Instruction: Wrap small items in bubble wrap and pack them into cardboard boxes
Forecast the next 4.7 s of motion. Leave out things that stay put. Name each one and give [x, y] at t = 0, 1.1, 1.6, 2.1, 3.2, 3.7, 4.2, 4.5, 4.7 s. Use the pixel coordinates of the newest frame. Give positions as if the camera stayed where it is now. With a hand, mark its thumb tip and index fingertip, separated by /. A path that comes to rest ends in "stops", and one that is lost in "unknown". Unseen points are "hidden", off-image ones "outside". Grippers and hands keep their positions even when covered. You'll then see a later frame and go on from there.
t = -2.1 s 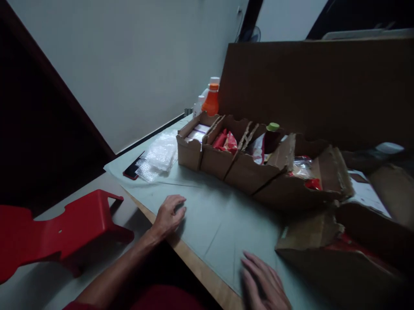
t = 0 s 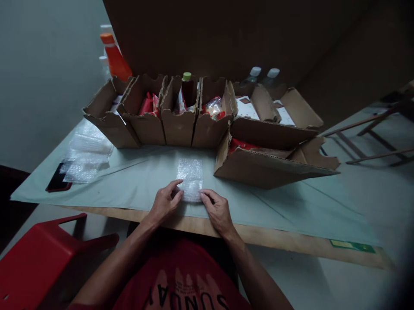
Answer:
cardboard box with red and pink snack packets: [268, 158] [268, 158] [268, 158] [268, 158] [279, 159] [276, 153] [265, 161] [201, 164] [245, 162]
bubble wrap sheet: [190, 180] [190, 184] [187, 189] [188, 203] [239, 161] [216, 166] [193, 171] [181, 174] [181, 174]
left hand: [181, 192]/[184, 182] [184, 191]/[186, 181] [179, 193]/[181, 183] [186, 199]/[176, 182] [233, 169]/[249, 166] [220, 168]/[218, 142] [232, 174]/[227, 162] [184, 181]/[176, 174] [202, 179]/[194, 169]
right hand: [202, 194]/[197, 193] [196, 200]/[192, 193] [195, 202]/[192, 195] [198, 207]/[194, 198] [245, 160]/[240, 163] [364, 148]/[350, 148] [274, 182]/[278, 180] [228, 182]/[232, 177] [250, 186]/[255, 186]

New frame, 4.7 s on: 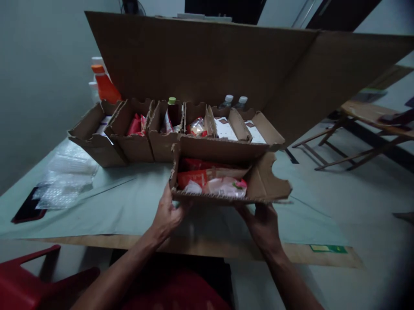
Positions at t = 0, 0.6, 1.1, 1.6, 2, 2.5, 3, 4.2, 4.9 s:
cardboard box with red and pink snack packets: [223, 177] [244, 192] [299, 210] [300, 164] [287, 150] [275, 143] stops
cardboard box with white carton: [260, 132] [260, 132] [260, 132] [260, 132] [260, 132] [260, 132] [294, 179] hidden [193, 166]
left hand: [186, 195]/[179, 185] [225, 247]/[213, 206] [241, 233]/[248, 221] [216, 218]/[225, 215] [217, 217]/[225, 214] [215, 217]/[224, 214] [213, 215]/[219, 204] unknown
right hand: [230, 198]/[235, 197] [269, 205]/[268, 194] [291, 240]/[288, 228] [293, 189]/[292, 178] [281, 170]/[278, 158] [286, 157]/[284, 148] [310, 221]/[299, 214] [284, 181]/[297, 168] [283, 172]/[283, 167]

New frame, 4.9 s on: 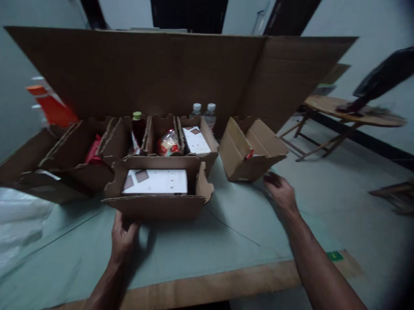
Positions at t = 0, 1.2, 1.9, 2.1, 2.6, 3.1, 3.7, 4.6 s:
cardboard box with white carton: [158, 189] [162, 182] [150, 187] stops
bubble wrap sheet: hidden outside outside outside outside [124, 307] [167, 243] [149, 250]
left hand: [138, 218]/[131, 205] [124, 219]/[115, 195] [2, 214]/[16, 199] outside outside outside/[106, 292] [90, 302]/[100, 293] [87, 258]/[84, 266]
right hand: [259, 177]/[258, 172] [183, 219]/[192, 201] [183, 238]/[186, 229] [181, 241]/[181, 233] outside/[87, 264] [174, 283]/[174, 284] [214, 254]/[202, 242] [201, 225]/[200, 219]

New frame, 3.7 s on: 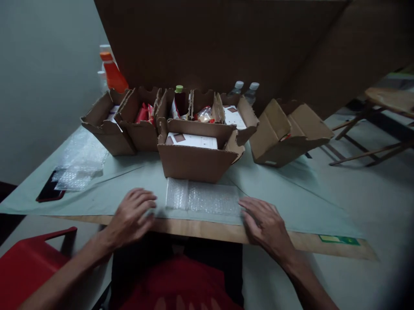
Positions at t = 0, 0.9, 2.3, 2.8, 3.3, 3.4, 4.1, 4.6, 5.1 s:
bubble wrap sheet: [202, 198] [186, 200] [148, 186] [146, 187] [145, 187] [146, 187] [148, 199] [151, 195] [157, 211]
left hand: [152, 217]/[159, 212] [145, 193]/[141, 199] [134, 202]/[133, 187] [134, 218]/[135, 200] [135, 211]/[138, 199] [133, 216]/[140, 206] [137, 212]/[140, 199] [135, 208]/[138, 200] [155, 208]/[156, 203]
right hand: [243, 211]/[232, 202] [230, 193]/[228, 190] [164, 216]/[160, 197] [152, 213]/[145, 214] [154, 212]/[147, 209] [154, 210]/[147, 209] [159, 208]/[155, 203] [160, 199]/[155, 194] [168, 212]/[168, 197]

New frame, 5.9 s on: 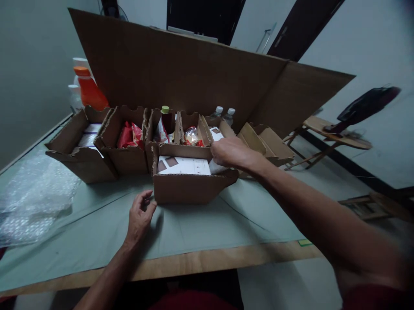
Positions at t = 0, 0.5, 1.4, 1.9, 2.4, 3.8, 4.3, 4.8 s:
cardboard box with white carton: [189, 175] [189, 175] [192, 173] [157, 204] [156, 208] [190, 210] [253, 208] [271, 190]
left hand: [155, 200]/[152, 192] [156, 200]/[155, 195] [162, 195]/[148, 175] [139, 232]/[129, 219] [136, 239]/[126, 225] [158, 237]/[147, 220] [220, 221]/[215, 209] [236, 192]/[229, 176]

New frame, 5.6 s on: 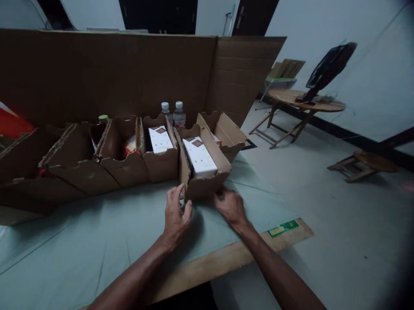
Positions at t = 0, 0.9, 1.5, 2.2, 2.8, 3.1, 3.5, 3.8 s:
cardboard box with white carton: [202, 164] [195, 145] [189, 144] stops
cardboard box with white carton: [160, 147] [160, 147] [160, 145] [203, 229] [135, 186] [159, 175] [155, 174] [155, 174]
left hand: [187, 198]/[184, 182] [192, 184]/[183, 165] [152, 245]/[159, 227] [154, 237]/[152, 204] [101, 214]/[95, 199] [119, 213]/[109, 189] outside outside
right hand: [210, 191]/[212, 193] [205, 179]/[203, 174] [163, 159]/[160, 154] unknown

